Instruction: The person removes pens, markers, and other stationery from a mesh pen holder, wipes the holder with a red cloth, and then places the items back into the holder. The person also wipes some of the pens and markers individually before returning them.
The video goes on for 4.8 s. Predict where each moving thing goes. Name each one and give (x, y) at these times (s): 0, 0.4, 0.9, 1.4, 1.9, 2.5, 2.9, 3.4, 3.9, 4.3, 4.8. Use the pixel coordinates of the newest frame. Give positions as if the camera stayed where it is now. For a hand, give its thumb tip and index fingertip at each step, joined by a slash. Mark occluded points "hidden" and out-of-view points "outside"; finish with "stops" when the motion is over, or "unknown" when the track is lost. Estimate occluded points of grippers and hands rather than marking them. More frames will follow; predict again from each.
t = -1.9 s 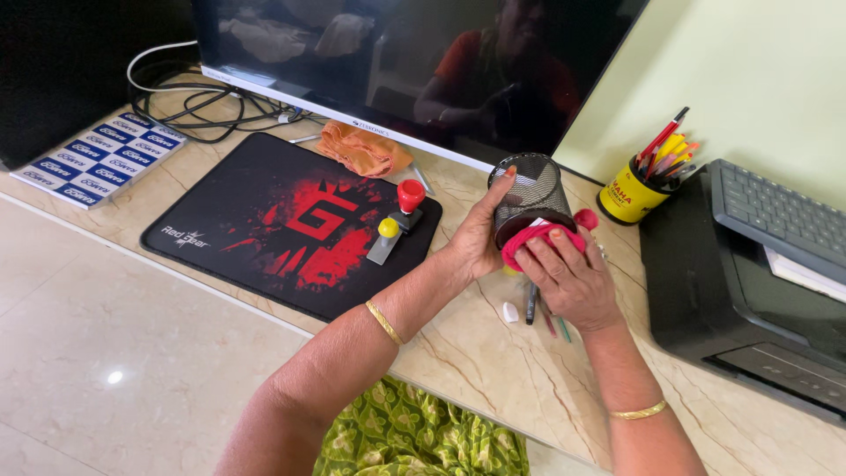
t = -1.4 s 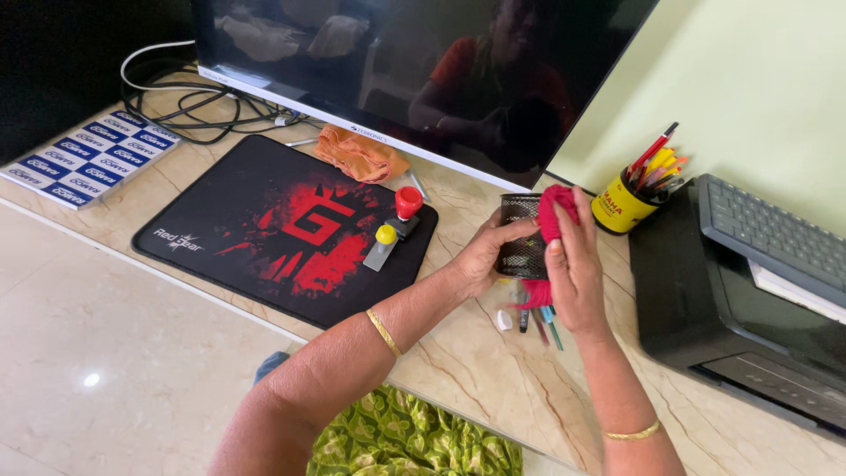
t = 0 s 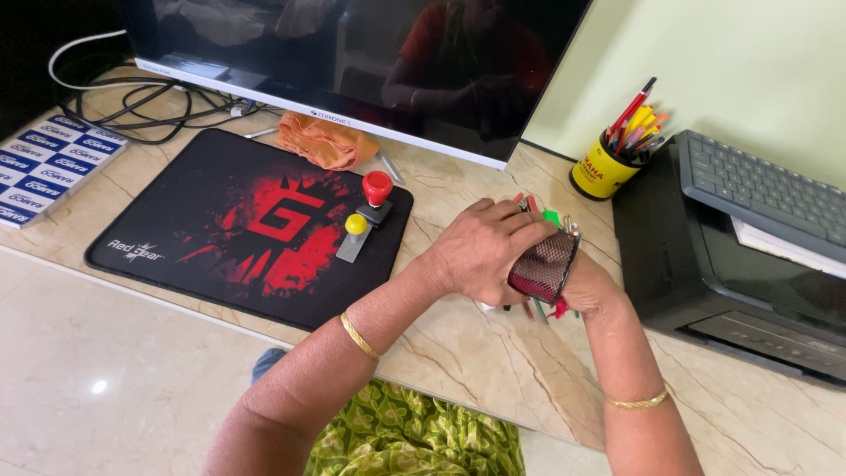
black mesh pen holder: (539, 262) (539, 261) (511, 213) (515, 209) (513, 211) (516, 213) (521, 260) (529, 236) (500, 191) (499, 207) (505, 209)
red cloth: (539, 280) (543, 277) (603, 211) (551, 213) (553, 204) (561, 204) (574, 204) (552, 209) (592, 213) (536, 201) (546, 198)
left hand: (520, 302)/(553, 228) (506, 289)/(552, 228) (526, 209)/(500, 179) (501, 189)/(515, 191) (511, 195)/(507, 187) (520, 212)/(513, 186) (507, 295)/(529, 237) (511, 268)/(526, 195) (523, 218)/(480, 164) (509, 201)/(503, 185) (517, 202)/(481, 158)
right hand: (515, 271)/(506, 246) (512, 278)/(506, 259) (627, 194)/(618, 172) (559, 215)/(561, 180) (541, 221)/(567, 178) (560, 213)/(565, 179) (581, 206)/(569, 185) (554, 214)/(557, 205) (619, 190)/(596, 181) (534, 219)/(541, 180) (544, 213)/(540, 189)

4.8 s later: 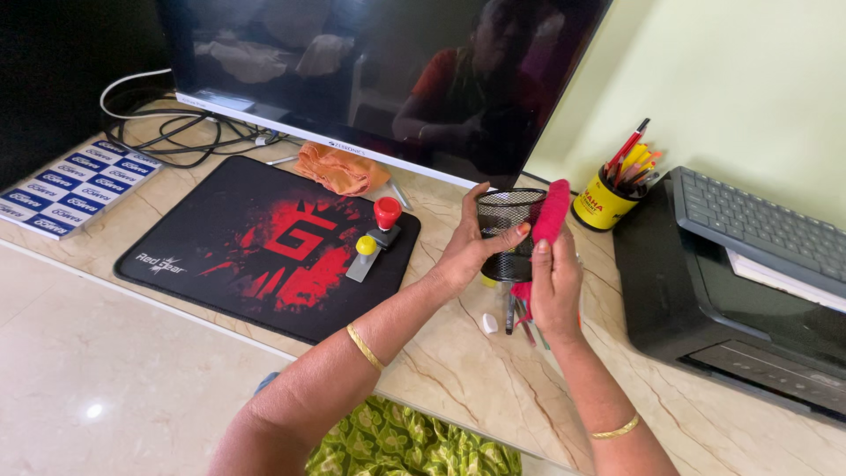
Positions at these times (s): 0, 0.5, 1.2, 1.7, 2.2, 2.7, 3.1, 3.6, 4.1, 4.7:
black mesh pen holder: (510, 234) (506, 228) (499, 217) (498, 214) (504, 220) (522, 240) (532, 244) (532, 250) (488, 228) (477, 227)
red cloth: (549, 225) (554, 241) (495, 263) (497, 265) (501, 281) (561, 225) (570, 226) (567, 229) (585, 255) (586, 281)
left hand: (521, 227)/(488, 186) (496, 201)/(504, 205) (478, 191)/(492, 196) (469, 185)/(500, 194) (494, 206)/(490, 211) (510, 225)/(523, 213) (518, 222)/(520, 206) (530, 288)/(531, 213) (500, 257)/(478, 195) (486, 263)/(470, 204)
right hand: (547, 238)/(543, 216) (564, 245)/(566, 221) (498, 280)/(491, 259) (507, 280)/(492, 259) (513, 278)/(506, 264) (566, 235)/(545, 212) (579, 235)/(566, 210) (595, 225)/(571, 203) (596, 236)/(598, 229) (597, 261)/(597, 257)

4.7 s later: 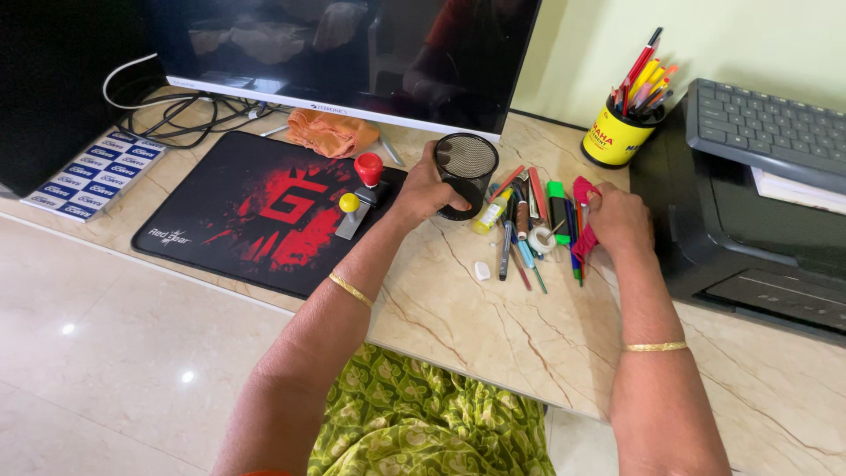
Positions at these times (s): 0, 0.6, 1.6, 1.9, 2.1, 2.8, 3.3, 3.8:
small yellow glue bottle: (492, 213) (492, 213) (479, 227) (475, 231) (481, 225) (470, 222) (512, 228) (493, 216)
left hand: (465, 208)/(447, 150) (458, 221)/(436, 194) (504, 239)/(510, 231) (479, 255)/(472, 228) (487, 250)/(474, 223) (460, 245)/(457, 222) (514, 257)/(500, 229) (492, 236)/(486, 206)
right hand: (594, 195)/(596, 191) (596, 188)/(598, 188) (590, 207)/(576, 185) (590, 197)/(583, 181) (588, 196)/(581, 179) (590, 192)/(586, 178) (584, 187)/(580, 173) (585, 186)/(583, 169)

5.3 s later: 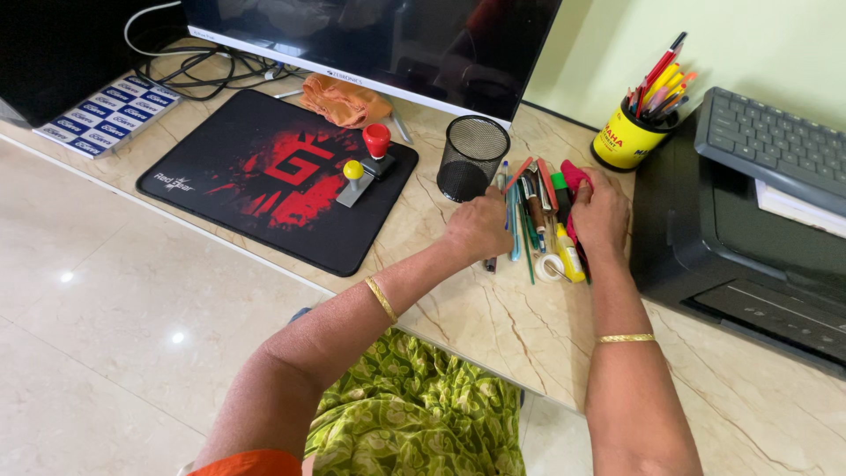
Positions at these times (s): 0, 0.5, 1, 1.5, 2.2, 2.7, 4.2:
red cloth: (574, 185) (581, 184) (542, 178) (549, 158) (544, 164) (521, 159) (535, 181)
grey marker with black cap: (493, 238) (501, 202) (517, 172) (505, 153) (540, 120) (474, 116) (482, 118)
left hand: (498, 235)/(487, 207) (505, 209)/(504, 197) (537, 179)/(539, 201) (534, 189)/(536, 195) (534, 185)/(537, 199) (520, 141)/(515, 147) (505, 129)/(512, 124)
right hand: (585, 181)/(585, 168) (601, 167)/(601, 156) (566, 145)/(548, 156) (561, 141)/(560, 134) (557, 146)/(553, 141) (518, 175)/(531, 163) (553, 148)/(537, 152)

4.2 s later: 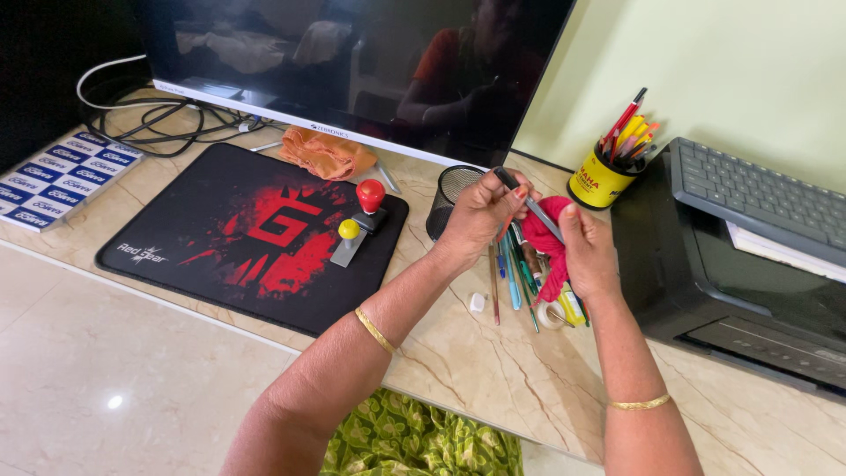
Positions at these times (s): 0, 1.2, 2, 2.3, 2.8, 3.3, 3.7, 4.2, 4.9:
red cloth: (547, 238) (565, 223) (585, 224) (561, 225) (539, 232) (535, 232) (511, 240) (518, 240) (570, 230)
grey marker with black cap: (531, 205) (554, 239) (585, 212) (573, 195) (510, 193) (466, 160) (455, 181) (452, 195) (460, 212)
left hand: (520, 191)/(526, 185) (549, 236)/(558, 252) (559, 249)/(564, 263) (555, 244)/(546, 252) (531, 186)/(531, 196) (471, 140)/(460, 142) (462, 168)/(455, 167) (461, 187)/(461, 181) (455, 204)/(457, 168)
right hand: (566, 208)/(546, 209) (577, 207)/(566, 201) (610, 195)/(585, 196) (572, 199)/(558, 197) (525, 222)/(534, 220) (535, 215)/(532, 214) (508, 234)/(516, 225) (515, 227)/(520, 217) (568, 215)/(575, 214)

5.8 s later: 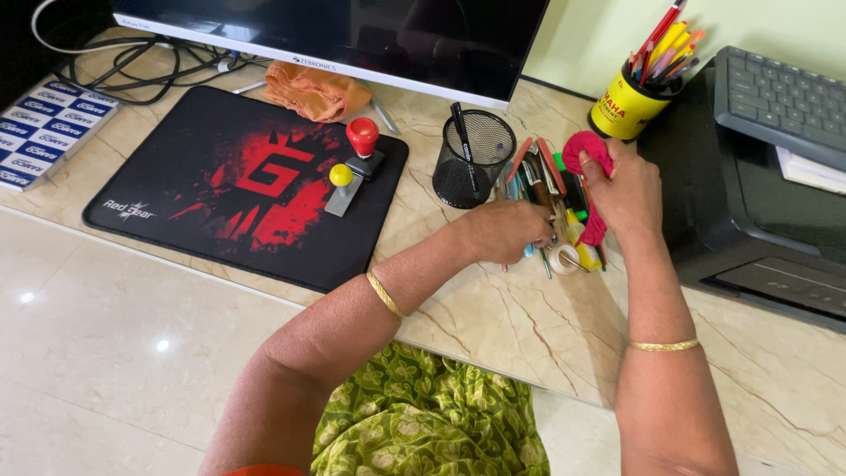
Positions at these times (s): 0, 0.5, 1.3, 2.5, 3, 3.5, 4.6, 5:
red cloth: (587, 172) (570, 149) (530, 176) (563, 169) (596, 142) (615, 142) (582, 148) (567, 158)
light blue pen: (530, 243) (551, 151) (527, 141) (540, 117) (575, 167) (601, 150) (566, 95) (529, 122)
left hand: (516, 246)/(531, 246) (550, 161)/(553, 148) (507, 91)/(498, 84) (553, 122)/(563, 120) (574, 162)/(586, 188) (567, 164)/(577, 194) (565, 142)/(555, 130) (552, 130)/(557, 134)
right hand: (583, 156)/(600, 155) (572, 137)/(567, 122) (521, 166)/(511, 153) (577, 130)/(557, 133) (619, 112)/(586, 115) (647, 110)/(608, 116) (582, 129)/(581, 116) (568, 140)/(556, 126)

